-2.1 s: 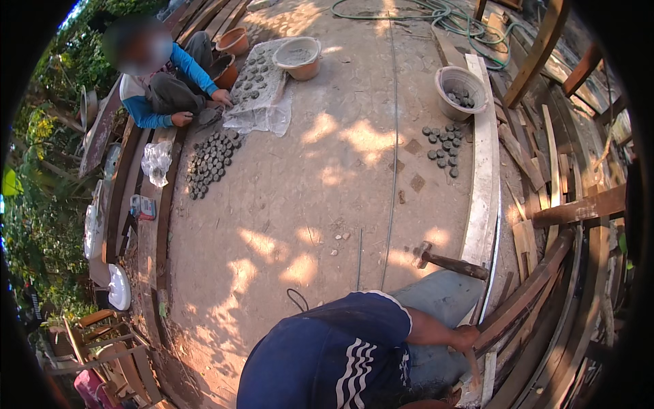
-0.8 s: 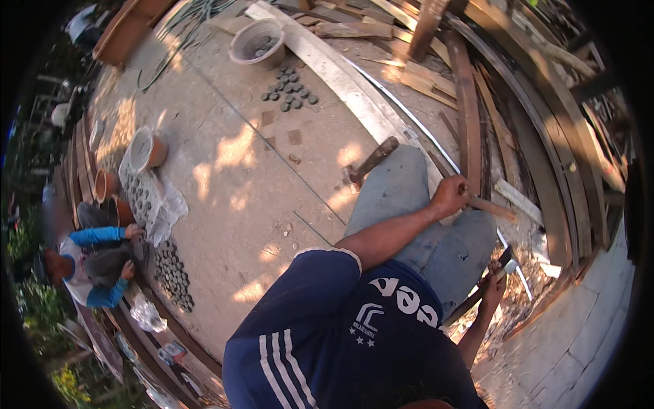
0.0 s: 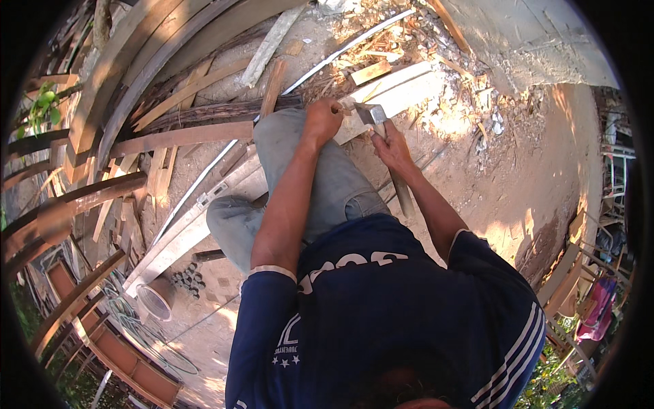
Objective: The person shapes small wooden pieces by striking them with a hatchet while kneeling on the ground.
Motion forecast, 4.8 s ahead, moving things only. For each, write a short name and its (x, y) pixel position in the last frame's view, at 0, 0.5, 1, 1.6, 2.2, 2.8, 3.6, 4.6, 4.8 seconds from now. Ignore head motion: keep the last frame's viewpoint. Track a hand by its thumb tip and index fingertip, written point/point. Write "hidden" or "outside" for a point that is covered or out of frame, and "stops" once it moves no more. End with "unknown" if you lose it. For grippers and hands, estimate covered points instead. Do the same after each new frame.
hatchet with wooden handle: (388, 151) (369, 150) (375, 152) (365, 147) (362, 151) (369, 150) (371, 147) hidden hidden
small wooden wedge stick: (342, 108) (344, 119) (344, 124) hidden hidden hidden hidden hidden hidden
left hand: (339, 113)/(339, 110) (337, 125)/(337, 122) (339, 131)/(336, 126) (337, 131)/(334, 128) (339, 130)/(334, 124) (338, 135)/(336, 128) (343, 130)/(340, 123) (355, 83)/(351, 83) (360, 83)/(356, 84)
right hand: (372, 133)/(378, 126) (356, 133)/(364, 127) (361, 132)/(369, 129) (354, 136)/(364, 129) (355, 139)/(363, 131) (356, 140)/(365, 133) (360, 137)/(368, 129) (358, 102)/(365, 103) (365, 102)/(371, 103)

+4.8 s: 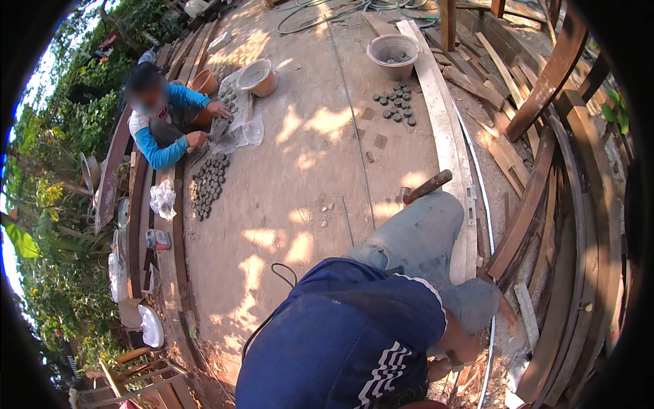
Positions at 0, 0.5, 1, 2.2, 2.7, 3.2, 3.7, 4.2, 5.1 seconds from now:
hatchet with wooden handle: hidden (430, 353) (422, 349) (431, 346) (428, 342) (429, 344) (429, 343) (430, 341) (415, 348)
left hand: (461, 359)/(462, 356) (451, 348)/(451, 344) (453, 337)/(456, 330) (452, 332)/(446, 327) (452, 334)/(447, 327) (454, 334)/(448, 328) (453, 332)/(447, 326) (451, 332)/(446, 326) (481, 344)/(484, 345)
right hand: (448, 357)/(443, 358) (436, 351)/(438, 352) (439, 344)/(438, 349) (439, 344)/(435, 349) (436, 341)/(433, 347) (439, 341)/(436, 346) (438, 341)/(434, 346) (440, 341)/(437, 346) (426, 348)/(425, 356)

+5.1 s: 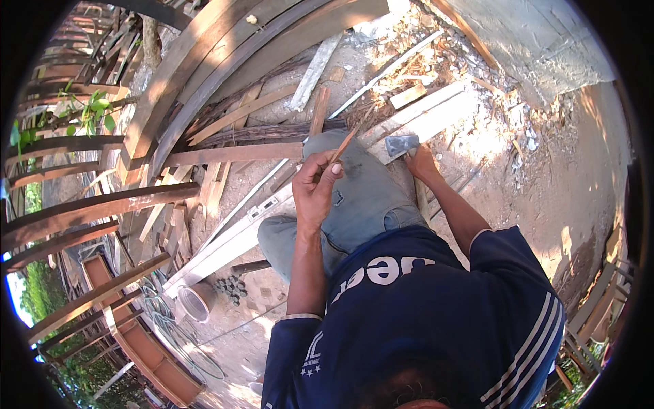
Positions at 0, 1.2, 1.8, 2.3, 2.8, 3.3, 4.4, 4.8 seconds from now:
small wooden wedge stick: (347, 141) (312, 202) (315, 211) (310, 205) (275, 196) (288, 204) (290, 219) (285, 234)
small sledgehammer with dark handle: (250, 267) (250, 267) (256, 264) (237, 297) (259, 241) (288, 215) (277, 231) (282, 230)
left hand: (338, 164)/(339, 154) (322, 219)/(326, 218) (259, 252)/(255, 258) (230, 284)/(235, 286) (236, 261)/(242, 246) (279, 203)/(296, 190) (248, 208)/(265, 200) (250, 215)/(267, 208)
right hand: (408, 156)/(417, 149) (307, 199)/(311, 205) (310, 208)/(316, 214) (310, 208)/(315, 210) (274, 227)/(268, 208) (291, 230)/(288, 207) (295, 223)/(283, 213) (290, 238)/(281, 230)

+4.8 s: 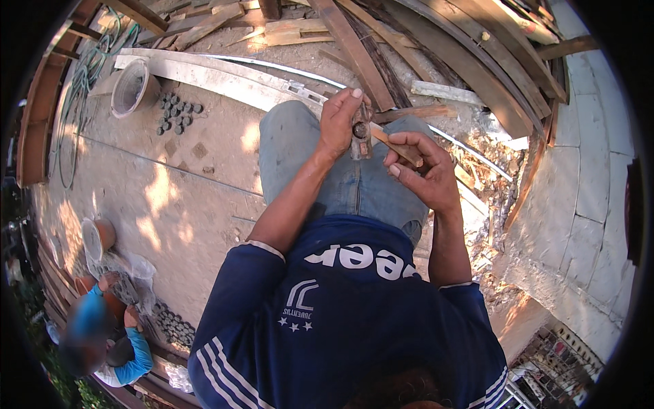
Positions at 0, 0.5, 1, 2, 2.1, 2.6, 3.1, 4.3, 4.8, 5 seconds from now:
hatchet with wooden handle: hidden hidden hidden hidden hidden hidden (432, 190) (394, 116) (378, 127) (374, 129)
small wooden wedge stick: (394, 145) (382, 101) (376, 94) (355, 65) (359, 63) (362, 48) (317, 42) (342, 68) (320, 64) (334, 68)
small sledgehammer with dark handle: (361, 133) (347, 109) (348, 108) (342, 87) (345, 85) (350, 98) (354, 91) (360, 106) (353, 108) (353, 109)
left hand: (356, 91)/(368, 106) (332, 65)/(358, 85) (337, 66)/(359, 83) (358, 93)/(353, 64) (361, 88)/(357, 64) (357, 62)/(362, 63) (336, 55)/(345, 61) (355, 88)/(366, 96) (337, 82)/(344, 81) (346, 85)/(352, 87)
right hand: (397, 154)/(393, 138) (380, 96)/(378, 95) (369, 90)/(372, 88) (346, 68)/(360, 66) (349, 66)/(364, 64) (360, 58)/(372, 51) (431, 189)/(435, 192) (379, 82)/(370, 82) (370, 88)/(364, 89) (372, 92)/(367, 91)

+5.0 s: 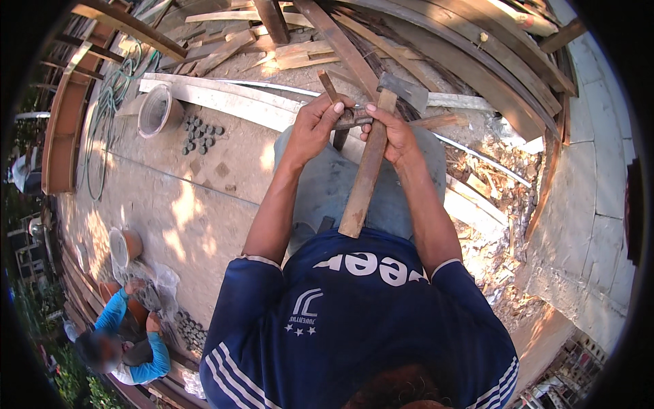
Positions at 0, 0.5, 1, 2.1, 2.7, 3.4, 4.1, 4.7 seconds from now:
hatchet with wooden handle: (376, 143) (374, 143) (378, 141) (452, 82) (379, 93) (472, 40) (365, 86) (385, 119)
small wooden wedge stick: (329, 88) (340, 89) (340, 86) (344, 79) (338, 81) (330, 83) (325, 85) (321, 86)
small sledgehammer with dark handle: (345, 125) (343, 126) (344, 125) (343, 123) (343, 125) (337, 117) (338, 123) (334, 116)
left hand: (341, 103)/(348, 104) (346, 106)/(354, 107) (348, 105)/(353, 105) (347, 95)/(346, 95) (343, 101)/(345, 100) (334, 96)/(336, 94) (335, 97)/(336, 96) (318, 91)/(331, 96)
right hand: (370, 107)/(367, 107) (366, 108)/(364, 107) (367, 105)/(364, 106) (432, 64)/(425, 43) (397, 104)/(366, 54) (432, 50)/outside (392, 102)/(367, 46) (378, 129)/(377, 84)

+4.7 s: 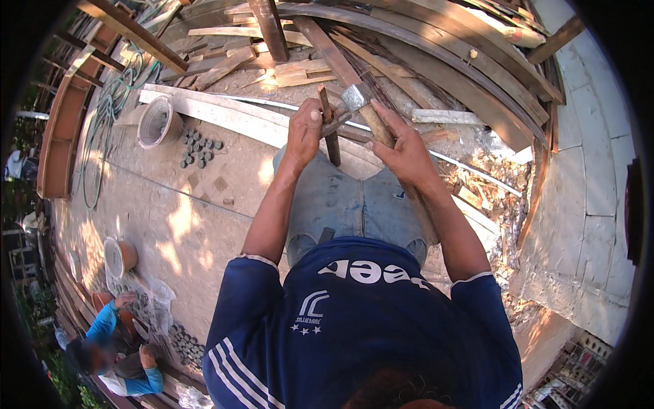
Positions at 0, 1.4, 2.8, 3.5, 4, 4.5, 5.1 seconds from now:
hatchet with wooden handle: (382, 135) (371, 191) (374, 209) (374, 199) (411, 147) (377, 151) (368, 152)
small wooden wedge stick: (325, 103) (334, 132) (250, 163) stops
small sledgehammer with dark handle: (332, 133) (356, 150) (357, 171) (345, 160) (340, 140) (346, 139) (340, 134)
left hand: (320, 108)/(331, 113) (359, 135)/(357, 140) (335, 173)/(326, 147) (331, 141)/(339, 143) (301, 118)/(333, 124) (312, 115)/(342, 113) (357, 135)/(347, 118)
right hand: (376, 144)/(374, 102) (355, 184)/(355, 165) (340, 171)/(346, 163) (357, 180)/(365, 160) (399, 162)/(402, 137) (372, 161)/(380, 145) (362, 161)/(372, 146)

